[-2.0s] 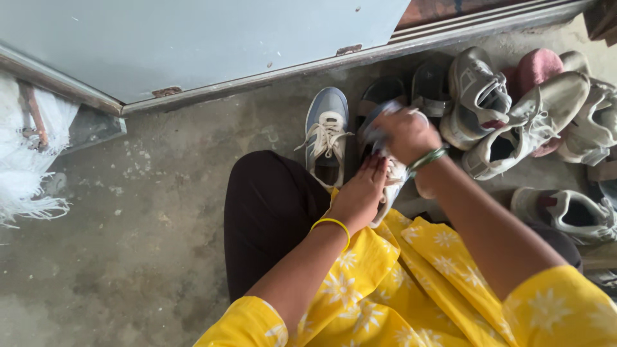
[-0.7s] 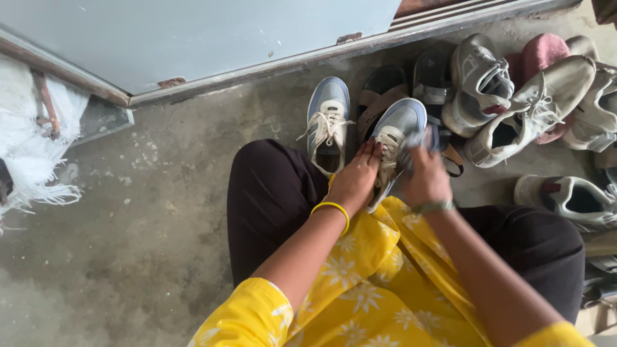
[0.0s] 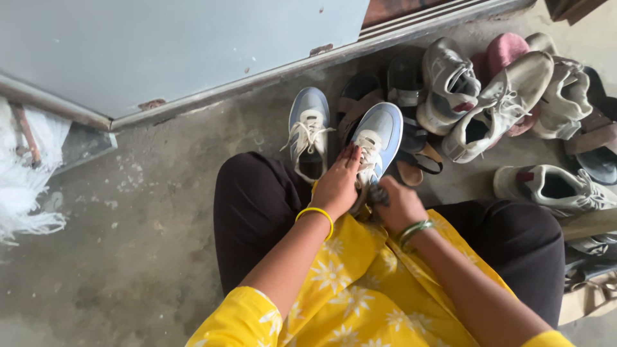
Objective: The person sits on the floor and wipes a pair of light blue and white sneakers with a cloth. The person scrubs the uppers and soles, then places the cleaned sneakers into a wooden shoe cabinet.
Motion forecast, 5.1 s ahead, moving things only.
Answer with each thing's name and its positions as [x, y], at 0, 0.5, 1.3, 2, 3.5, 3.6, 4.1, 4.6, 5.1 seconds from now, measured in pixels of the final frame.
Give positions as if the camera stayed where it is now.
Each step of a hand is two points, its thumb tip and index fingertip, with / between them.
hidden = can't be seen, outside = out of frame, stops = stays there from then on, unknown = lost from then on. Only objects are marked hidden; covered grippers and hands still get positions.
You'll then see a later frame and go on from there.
light blue and white sneaker: [373, 148] [373, 151] [376, 156] [374, 155] [389, 159] [386, 162] [390, 165] [386, 173] [405, 183]
light blue and white sneaker: [308, 134] [308, 134] [308, 134] [308, 134] [308, 134] [308, 134] [308, 134] [311, 134] [322, 150]
gray-blue checked cloth: [378, 195] [373, 208] [401, 148] [408, 112] [410, 101] [409, 107] [438, 174] [458, 193] [458, 193]
left hand: [349, 179]/[357, 147] [348, 178]/[356, 148] [355, 185]/[364, 152] [357, 182]/[362, 150] [371, 197]/[387, 176] [374, 195]/[387, 172] [360, 200]/[377, 170] [321, 183]/[318, 181] [318, 146]/[320, 140]
right hand: [377, 206]/[381, 185] [372, 218]/[368, 191] [407, 153]/[418, 135] [402, 131]/[409, 104] [411, 119]/[407, 107] [404, 134]/[401, 120] [430, 199]/[437, 172] [349, 230]/[352, 217] [403, 217]/[409, 189]

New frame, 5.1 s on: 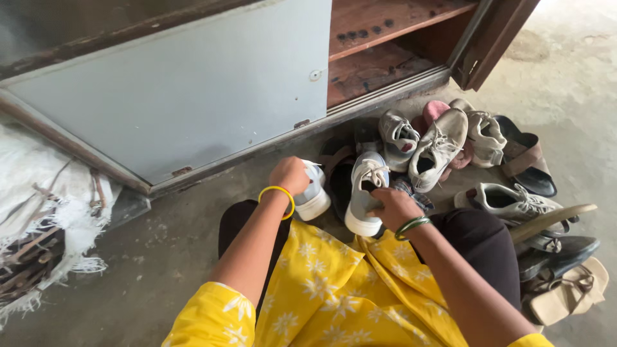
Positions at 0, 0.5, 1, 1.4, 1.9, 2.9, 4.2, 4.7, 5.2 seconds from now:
light blue and white sneaker: [367, 191] [402, 146] [432, 134] [436, 72] [407, 30] [471, 1] outside stops
light blue and white sneaker: [310, 189] [352, 156] [360, 159] [360, 174] [360, 174] [360, 174] [360, 174] [356, 163] [386, 128]
left hand: [305, 175]/[306, 172] [356, 178]/[357, 180] [392, 185]/[389, 163] [449, 135]/[418, 80] [424, 77]/[389, 39] [421, 80]/[414, 40] [396, 123]/[388, 96] [356, 163]/[346, 164] [390, 145]/[379, 129]
right hand: [371, 215]/[371, 196] [413, 182]/[410, 169] [424, 171]/[432, 160] [448, 126]/[445, 115] [424, 71]/[428, 41] [469, 25]/[495, 22] [407, 129]/[407, 124] [359, 199]/[370, 184] [402, 154]/[400, 146]

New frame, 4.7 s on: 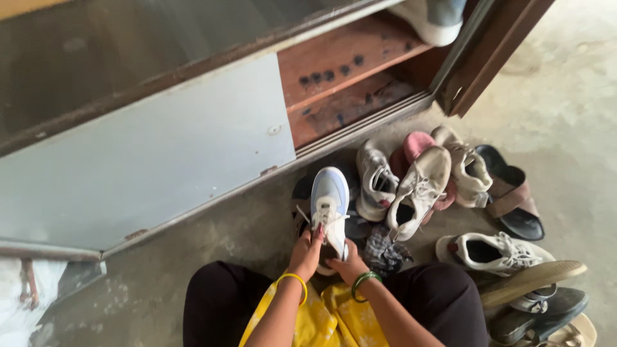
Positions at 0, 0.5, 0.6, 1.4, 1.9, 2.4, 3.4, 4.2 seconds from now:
light blue and white sneaker: [329, 214] [355, 183] [370, 165] [408, 61] [414, 64] [419, 50] [396, 53] [385, 34]
left hand: [321, 228]/[314, 222] [353, 219]/[343, 194] [366, 196]/[353, 171] [458, 94]/[416, 44] [429, 25]/[396, 22] [430, 71]/[400, 35] [401, 60]/[385, 46] [398, 56]/[372, 36]
right hand: [331, 260]/[344, 237] [372, 220]/[371, 204] [391, 200]/[391, 187] [460, 102]/[457, 88] [450, 85]/[459, 57] [423, 103]/[449, 69] [399, 89]/[432, 56] [404, 74]/[424, 46]

